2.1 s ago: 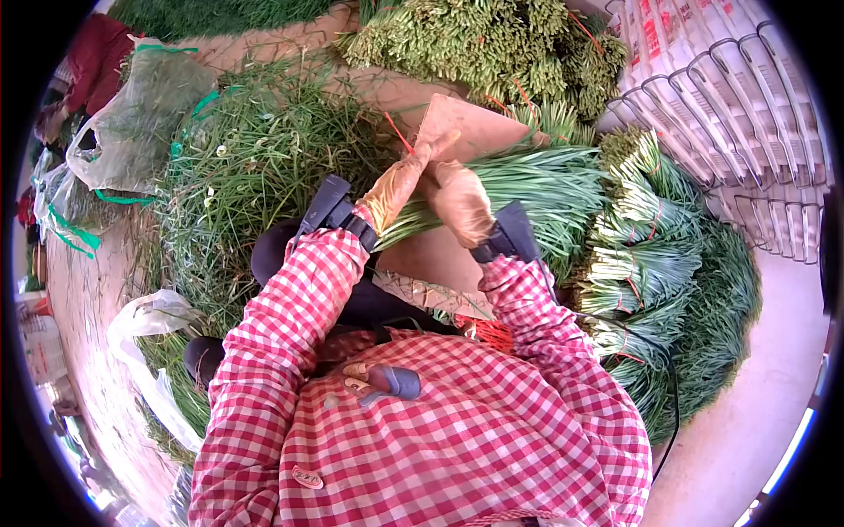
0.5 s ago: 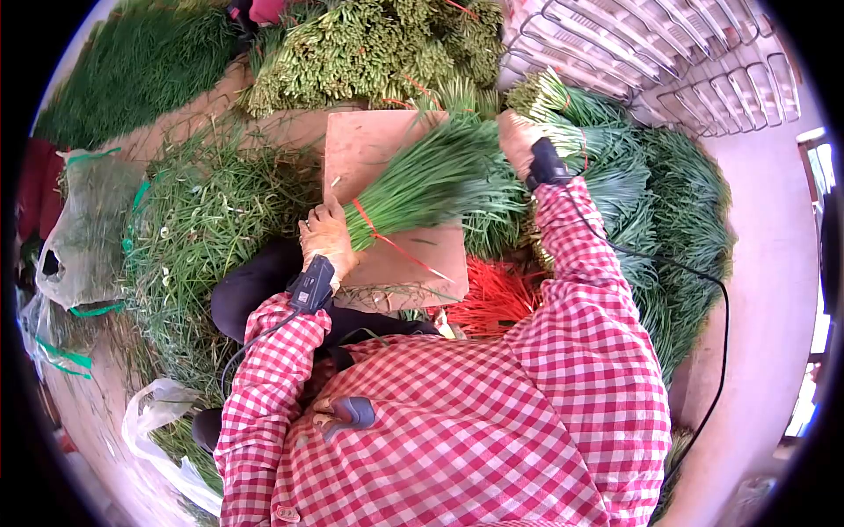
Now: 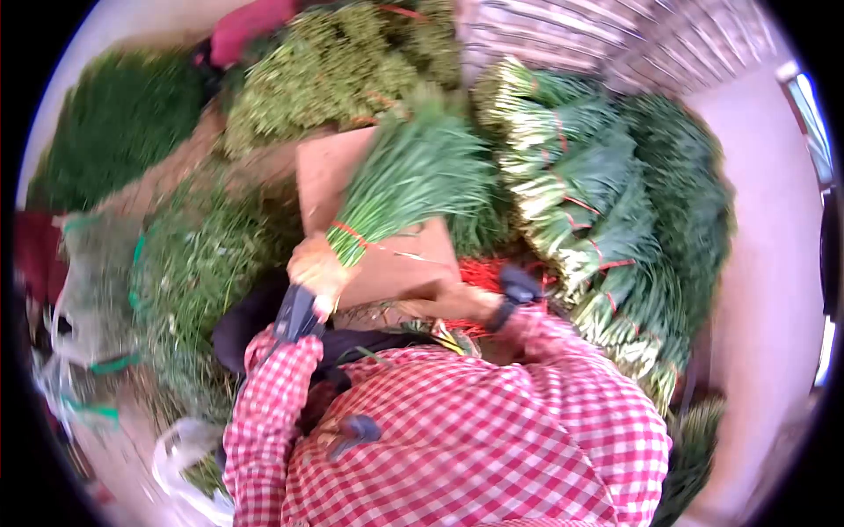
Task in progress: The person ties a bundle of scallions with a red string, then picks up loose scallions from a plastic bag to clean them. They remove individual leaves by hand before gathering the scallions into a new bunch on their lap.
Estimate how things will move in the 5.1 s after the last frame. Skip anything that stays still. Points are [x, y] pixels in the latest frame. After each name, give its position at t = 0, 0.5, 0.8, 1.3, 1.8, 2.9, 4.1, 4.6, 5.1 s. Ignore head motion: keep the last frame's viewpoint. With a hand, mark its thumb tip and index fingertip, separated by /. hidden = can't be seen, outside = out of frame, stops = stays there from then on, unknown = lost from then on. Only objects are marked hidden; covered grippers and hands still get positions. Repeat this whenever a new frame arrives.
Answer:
tied scallion bundle: [396, 187] [380, 166] [180, 246] [110, 365] [142, 476] [149, 462] [142, 372] [164, 411] [163, 430]
red string: [353, 236] [386, 237] [267, 328] [194, 402] [215, 516] [221, 507] [176, 396] [208, 429] [230, 450]
left hand: [362, 258]/[329, 250] [315, 284]/[316, 279] [197, 311]/[196, 251] [123, 384]/[115, 367] [159, 497]/[143, 482] [166, 484]/[154, 473] [146, 459]/[143, 427] [157, 430]/[153, 401] [176, 436]/[162, 421]
right hand: [404, 309]/[401, 306] [387, 266]/[380, 242] [304, 356]/[259, 274] [177, 339]/[174, 294] [198, 466]/[203, 447] [183, 434]/[180, 426] [179, 395]/[183, 402] [207, 423]/[217, 410] [148, 433]/[121, 421]

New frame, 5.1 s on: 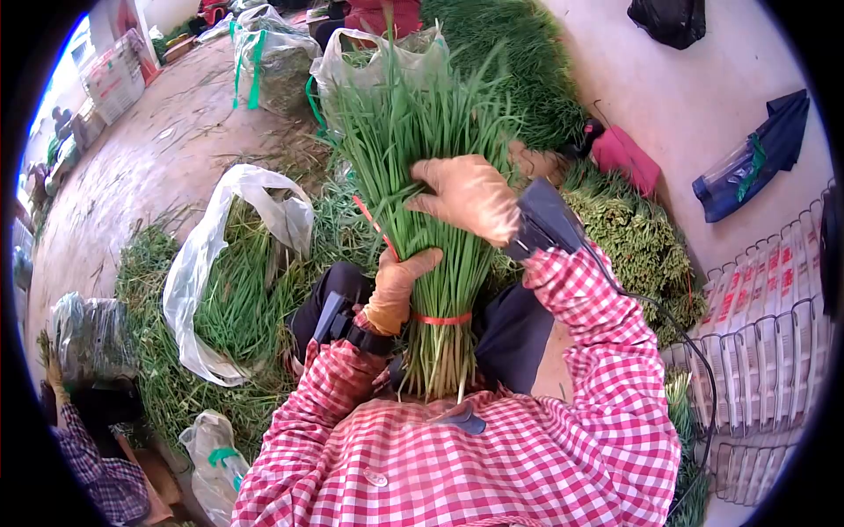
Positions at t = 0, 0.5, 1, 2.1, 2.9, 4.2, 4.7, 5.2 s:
tied scallion bundle: [429, 231] [370, 229] [335, 210] [635, 262] [651, 390] [632, 386] stops
red string: [443, 319] [391, 303] [347, 261] [624, 245] [685, 352] [654, 356] stops
red string: hidden hidden hidden hidden hidden [584, 424] [597, 391] [586, 367]
left hand: [436, 252]/[435, 229] [358, 242]/[376, 240] [353, 204]/[363, 200] [678, 289]/[687, 223] [600, 269]/[586, 261] [580, 428]/[563, 429] [590, 384]/[576, 407] [578, 381]/[578, 385]
right hand: [418, 207]/[418, 166] [535, 110]/[548, 121] [447, 304]/[406, 308] [740, 346]/[730, 306] [659, 387]/[675, 389] [564, 446]/[556, 447] [534, 468]/[540, 463] [580, 374]/[575, 370]

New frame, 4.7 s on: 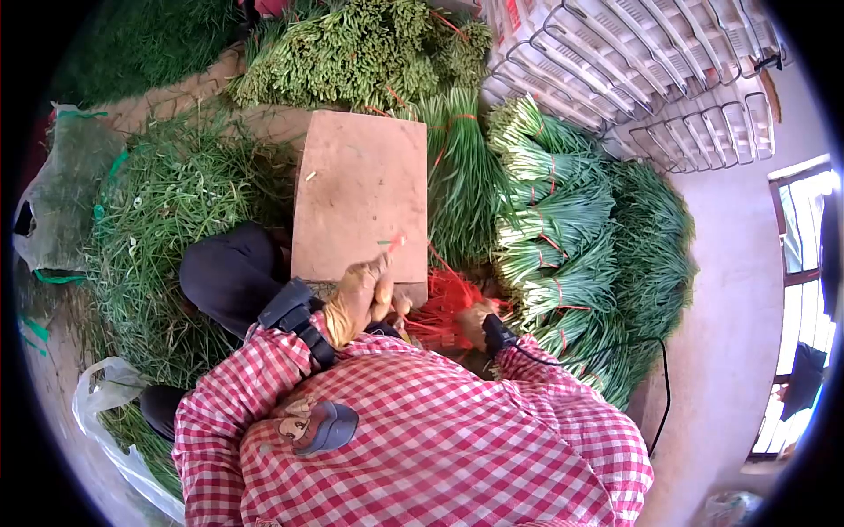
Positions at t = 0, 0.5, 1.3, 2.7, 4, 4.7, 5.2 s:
red string: [397, 244] [372, 231] [354, 156] hidden hidden hidden hidden
translucent white plastic bag: [112, 422] [112, 422] [112, 422] [112, 422] [112, 422] [112, 422] [130, 474]
bunch of loose scallions: hidden hidden hidden [153, 459] [153, 423] [145, 447] [131, 465]
left hand: [380, 246]/[392, 287] [358, 263]/[372, 257] outside/[156, 526] [166, 470]/[166, 455] [128, 430]/[125, 431] [147, 457]/[148, 452] [173, 489]/[169, 491]
right hand: [458, 322]/[460, 310] [360, 243]/[354, 242] [336, 118]/[352, 124] [163, 469]/[150, 445] [130, 401]/[133, 394] [137, 429]/[133, 419] [117, 431]/[109, 419]

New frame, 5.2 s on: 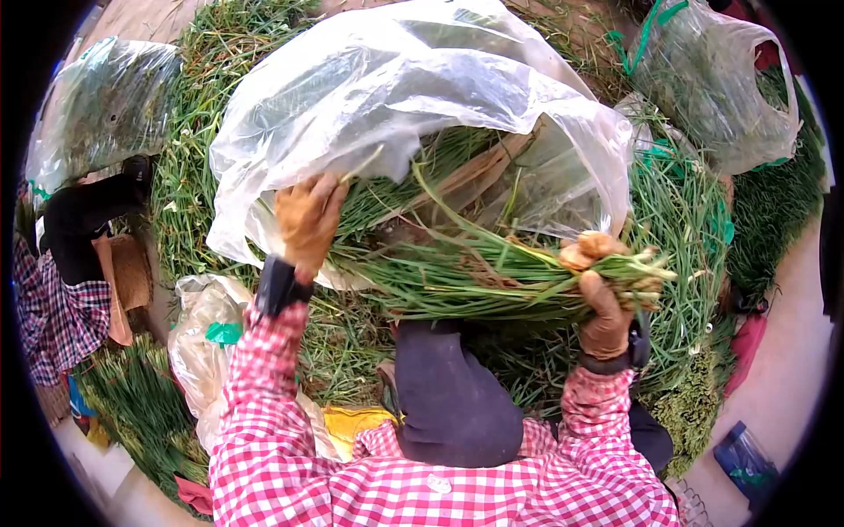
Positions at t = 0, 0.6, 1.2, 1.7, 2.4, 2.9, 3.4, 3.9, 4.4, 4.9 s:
translucent white plastic bag: [409, 112] [398, 75] [406, 104] stops
bunch of loose scallions: [508, 277] [646, 363] outside [546, 503] outside [509, 476] [519, 482] [519, 508] [512, 475] [546, 517]
left hand: [341, 187]/[336, 175] [401, 183]/[369, 102] outside outside/[508, 517] outside/[496, 507] outside/[463, 495] outside/[474, 503] [444, 516]/[453, 491] [451, 526]/[465, 503] outside/[512, 525]
right hand: [585, 280]/[597, 239] [717, 320]/[744, 287] outside [727, 477]/[708, 486] [613, 513]/[617, 504] outside/[599, 491] [660, 483]/[667, 463] outside/[583, 524] [665, 468]/[667, 459] outside/[586, 520]

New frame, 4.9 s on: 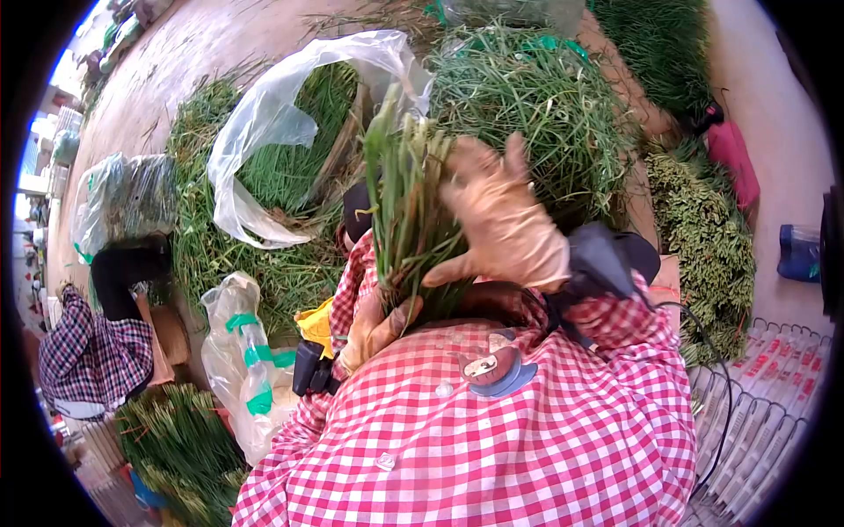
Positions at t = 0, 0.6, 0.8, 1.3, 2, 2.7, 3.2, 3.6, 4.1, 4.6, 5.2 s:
bunch of loose scallions: [409, 211] [433, 225] [434, 221] [460, 230] [422, 229] [458, 237] [436, 241] [451, 243] [449, 237] [428, 241] [428, 242]
left hand: [417, 303]/[412, 264] [391, 291]/[389, 262] [389, 287]/[391, 256] [385, 283]/[391, 254] [385, 278]/[393, 235] [418, 293]/[425, 253] [390, 282]/[413, 252] [423, 298]/[428, 262] [401, 287]/[407, 259] [370, 281]/[383, 258] [369, 290]/[384, 273]
right hand: [430, 244]/[434, 181] [497, 98]/[508, 86] [402, 236]/[431, 164] [514, 107]/[502, 108] [426, 234]/[434, 185] [570, 58]/[573, 54] [457, 296]/[460, 291] [658, 99]/[642, 87] [480, 297]/[487, 319] [589, 164]/[611, 148] [477, 225]/[467, 217]

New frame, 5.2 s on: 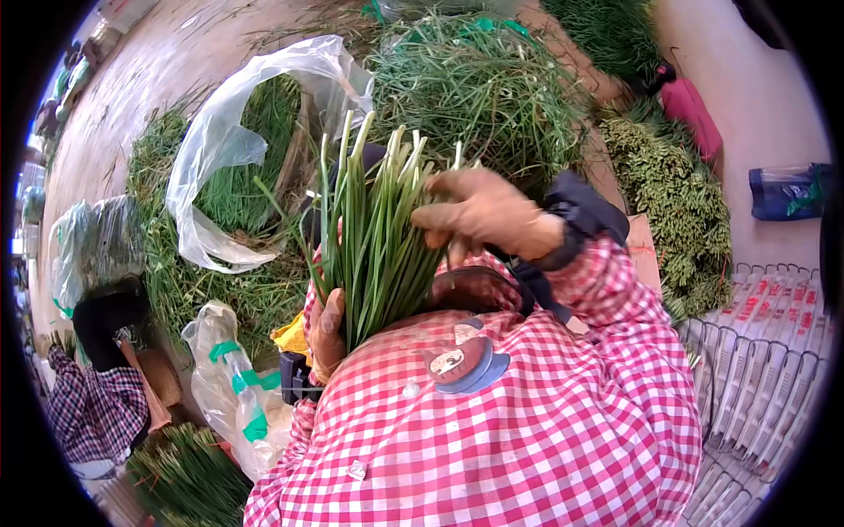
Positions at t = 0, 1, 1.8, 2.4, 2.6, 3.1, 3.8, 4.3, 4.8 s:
bunch of loose scallions: [380, 237] [405, 198] [414, 229] [387, 238] [384, 234] [391, 239] [419, 247] [394, 231] [403, 241]
left hand: [331, 294]/[345, 276] [391, 282]/[405, 235] [388, 308]/[393, 270] [357, 305]/[367, 278] [357, 296]/[368, 272] [355, 295]/[359, 274] [381, 298]/[390, 283] [365, 294]/[377, 276] [347, 293]/[358, 272]
right hand: [424, 211]/[414, 205] [430, 170]/[386, 181] [459, 74]/[435, 75] [449, 158]/[444, 154] [486, 96]/[489, 86] [466, 85]/[465, 68] [414, 201]/[407, 199] [416, 223]/[438, 181] [490, 53]/[492, 39]

